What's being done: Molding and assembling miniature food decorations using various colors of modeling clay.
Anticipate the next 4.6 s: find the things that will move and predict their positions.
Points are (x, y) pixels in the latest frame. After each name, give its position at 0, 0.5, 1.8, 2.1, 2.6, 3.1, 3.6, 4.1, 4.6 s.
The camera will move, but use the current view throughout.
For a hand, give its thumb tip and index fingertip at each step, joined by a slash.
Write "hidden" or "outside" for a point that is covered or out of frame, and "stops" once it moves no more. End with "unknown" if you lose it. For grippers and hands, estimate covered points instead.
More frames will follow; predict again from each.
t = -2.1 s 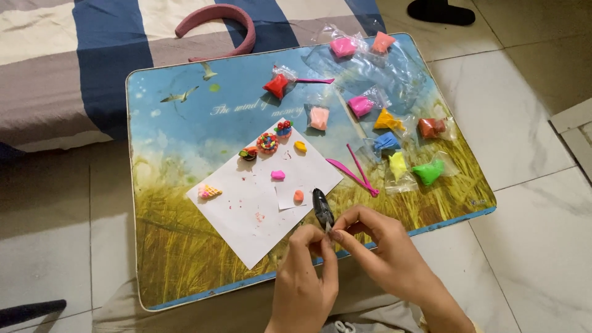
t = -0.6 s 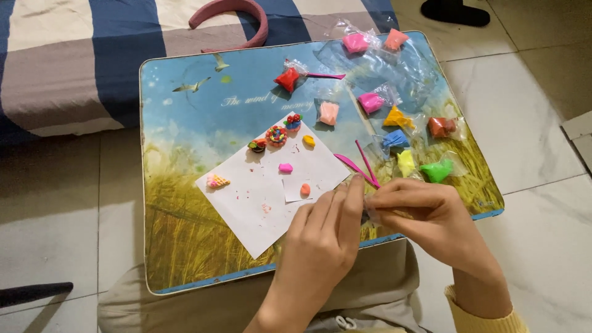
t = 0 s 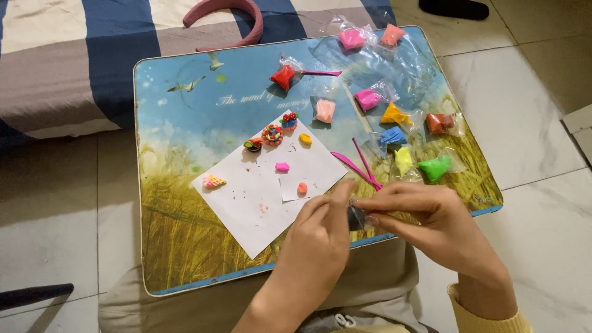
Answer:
plastic bag of black clay: (355, 217) (340, 220) (354, 245) (375, 265) (374, 275) (372, 257) (339, 237) (275, 241) (237, 265)
lump of black clay: hidden hidden hidden hidden hidden hidden (372, 217) (348, 195) (305, 166)
left hand: (348, 227)/(354, 181) (338, 235)/(329, 179) (345, 221)/(378, 222) (367, 261)/(397, 235) (366, 266)/(384, 238) (362, 247)/(352, 227) (329, 214)/(340, 216) (297, 245)/(270, 192) (276, 253)/(247, 212)
right hand: (371, 228)/(358, 206) (361, 246)/(358, 211) (379, 225)/(383, 220) (391, 239)/(398, 235) (406, 263)/(411, 252) (402, 269)/(396, 236) (379, 233)/(388, 209) (359, 203)/(355, 185) (304, 177)/(296, 155)

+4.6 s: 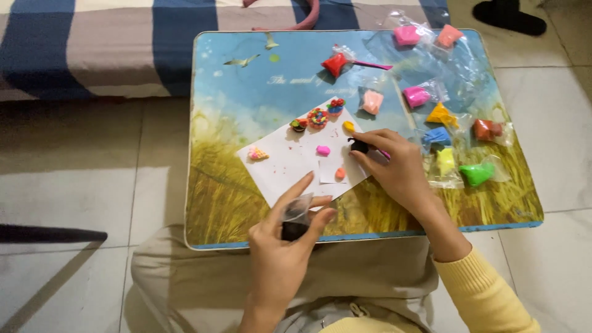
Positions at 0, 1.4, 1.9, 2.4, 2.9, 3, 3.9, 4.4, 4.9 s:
plastic bag of black clay: (296, 220) (380, 235) (402, 237) (409, 109) stops
lump of black clay: (359, 145) (366, 142) (366, 142) (366, 146) (364, 151) (362, 152) (375, 188) (364, 239) (361, 240)
blue clay cupcake with red berries: (335, 106) (335, 106) (335, 106) (335, 106) (335, 106) (335, 106) (335, 106) (320, 68) (259, 86)
left hand: (333, 216)/(310, 174) (391, 242)/(368, 202) (402, 231)/(387, 198) (369, 152)/(365, 124) (370, 157)/(363, 123) (369, 160)/(363, 126) (379, 197)/(376, 172) (370, 244)/(369, 217) (369, 246)/(366, 218)
right hand: (356, 156)/(352, 133) (402, 234)/(398, 193) (419, 234)/(429, 206) (425, 101)/(430, 97) (397, 140)/(390, 128) (392, 146)/(386, 133) (366, 89)/(344, 77) (320, 83)/(307, 64) (261, 100)/(254, 82)

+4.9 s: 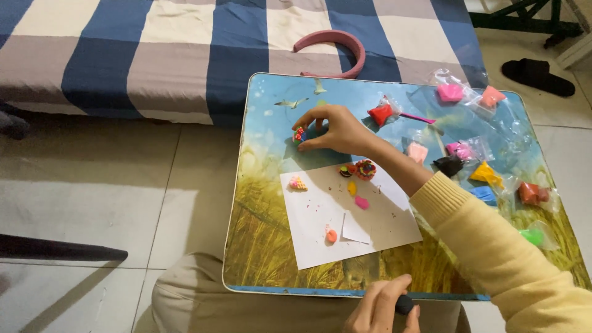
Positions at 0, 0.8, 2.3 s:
lump of black clay: (403, 304) (402, 305) (395, 277)
orange clay tart with multicolored beads: (364, 169) (364, 169) (358, 143)
left hand: (409, 311)/(408, 281) (406, 312)/(407, 283) (400, 282)/(398, 254)
right hand: (302, 148)/(296, 131) (305, 152)/(301, 136) (361, 156)/(360, 137)

